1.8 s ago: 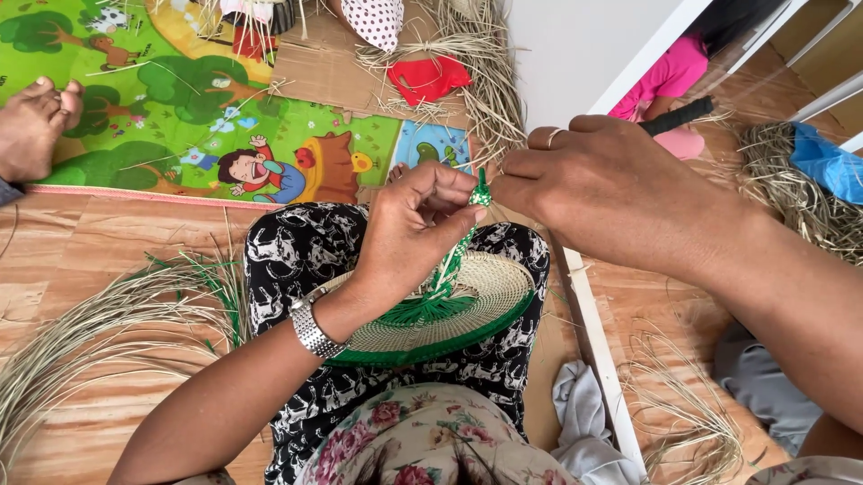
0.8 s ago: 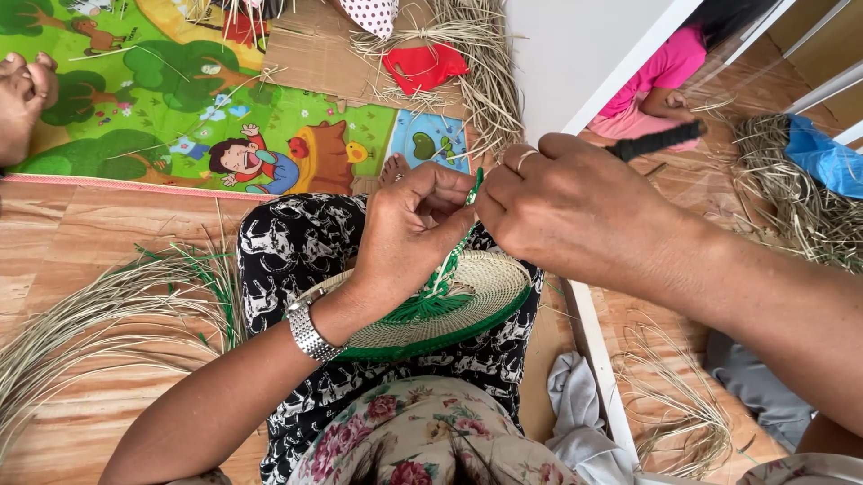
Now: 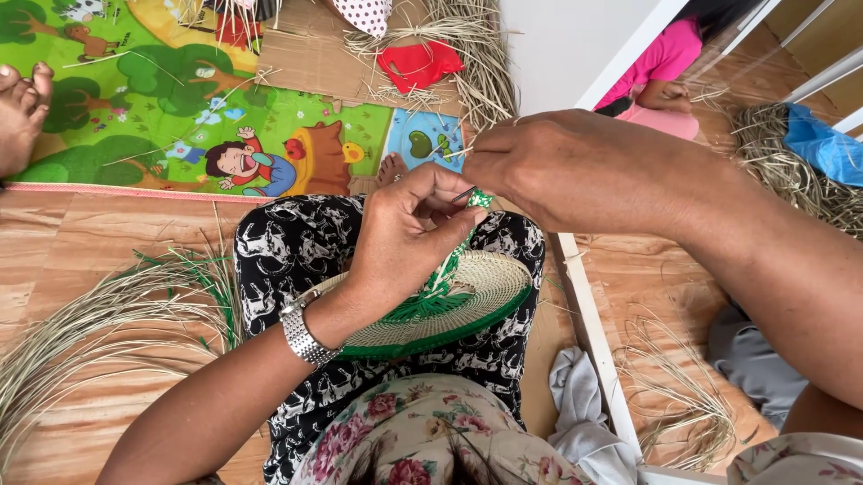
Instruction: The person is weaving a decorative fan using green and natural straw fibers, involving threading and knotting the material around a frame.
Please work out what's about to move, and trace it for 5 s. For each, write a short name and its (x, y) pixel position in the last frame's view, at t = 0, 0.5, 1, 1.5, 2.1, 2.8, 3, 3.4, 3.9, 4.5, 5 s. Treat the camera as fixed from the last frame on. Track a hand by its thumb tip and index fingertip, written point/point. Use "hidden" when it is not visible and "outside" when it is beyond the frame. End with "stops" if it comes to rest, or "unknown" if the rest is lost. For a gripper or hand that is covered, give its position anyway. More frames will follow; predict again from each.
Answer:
round green and natural straw fan: (423, 302) (425, 302) (425, 301) (425, 301) (426, 304) (422, 316) (435, 314) (441, 310) (433, 311) stops
awl with black wrapped handle: (610, 109) (597, 129) (598, 136) hidden hidden hidden hidden (591, 200) (618, 152) (606, 167) (609, 167)
left hand: (479, 220)/(474, 202) (469, 218)/(466, 198) (476, 218)/(468, 200) (472, 219)/(467, 199) (472, 213)/(469, 188) (430, 218)/(434, 160) (412, 221)/(439, 186) (417, 195)/(432, 183) (438, 194)/(452, 196) stops
right hand: (515, 192)/(510, 188) (528, 199)/(507, 199) (517, 189)/(501, 178) (518, 196)/(491, 183) (515, 161)/(519, 138) (430, 242)/(448, 234) (424, 245)/(426, 232) (482, 201)/(472, 196) (506, 195)/(469, 175) (493, 197)/(466, 175) (485, 197)/(472, 183)

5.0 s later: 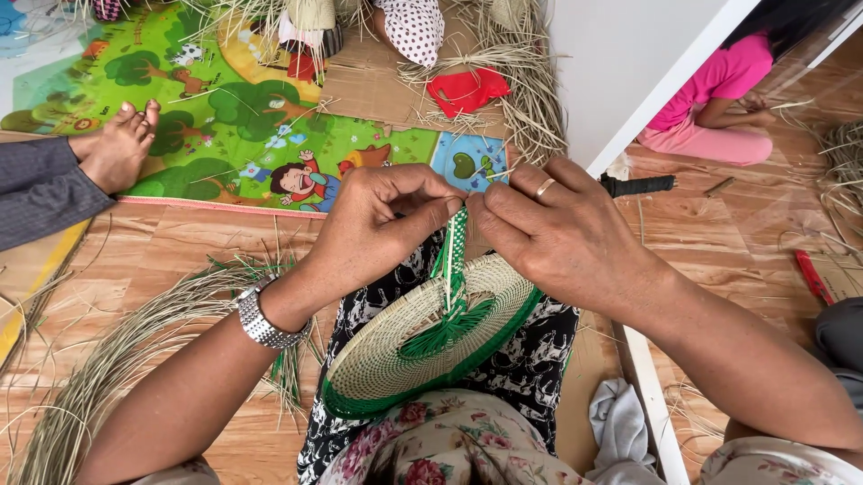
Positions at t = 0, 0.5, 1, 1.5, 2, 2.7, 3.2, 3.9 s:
round green and natural straw fan: (442, 326) (444, 326) (448, 327) (444, 331) (446, 330) (452, 330) (460, 335) (464, 286)
awl with black wrapped handle: (626, 187) (613, 152) (581, 89) (584, 152) hidden hidden hidden (645, 281)
left hand: (449, 211)/(461, 213) (446, 209)/(454, 212) (454, 221)/(447, 213) (455, 226)/(462, 225) (459, 221)/(465, 181) (461, 226)/(455, 175) (495, 259)/(500, 230) (549, 291)/(545, 270)
right hand: (498, 216)/(485, 202) (497, 211)/(477, 202) (509, 196)/(518, 209) (501, 221)/(496, 215) (512, 221)/(460, 214) (491, 211)/(478, 205) (524, 239)/(525, 217) (595, 286)/(588, 267)

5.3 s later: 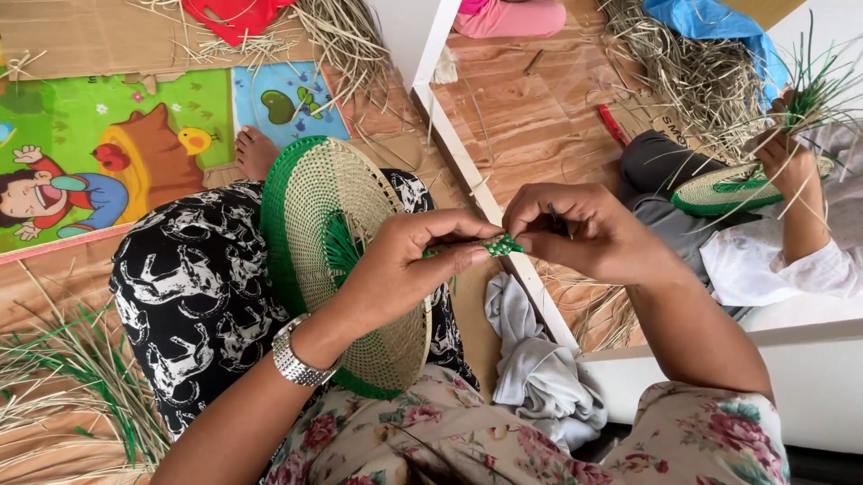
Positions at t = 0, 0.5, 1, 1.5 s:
awl with black wrapped handle: (556, 222) (561, 228) (562, 204) hidden
left hand: (479, 251)/(503, 235) (472, 262)/(493, 241) (462, 263)/(477, 247) (431, 250)/(445, 224)
right hand: (520, 242)/(516, 244) (519, 248)/(515, 247) (522, 223)/(507, 224) (492, 235)/(484, 234)

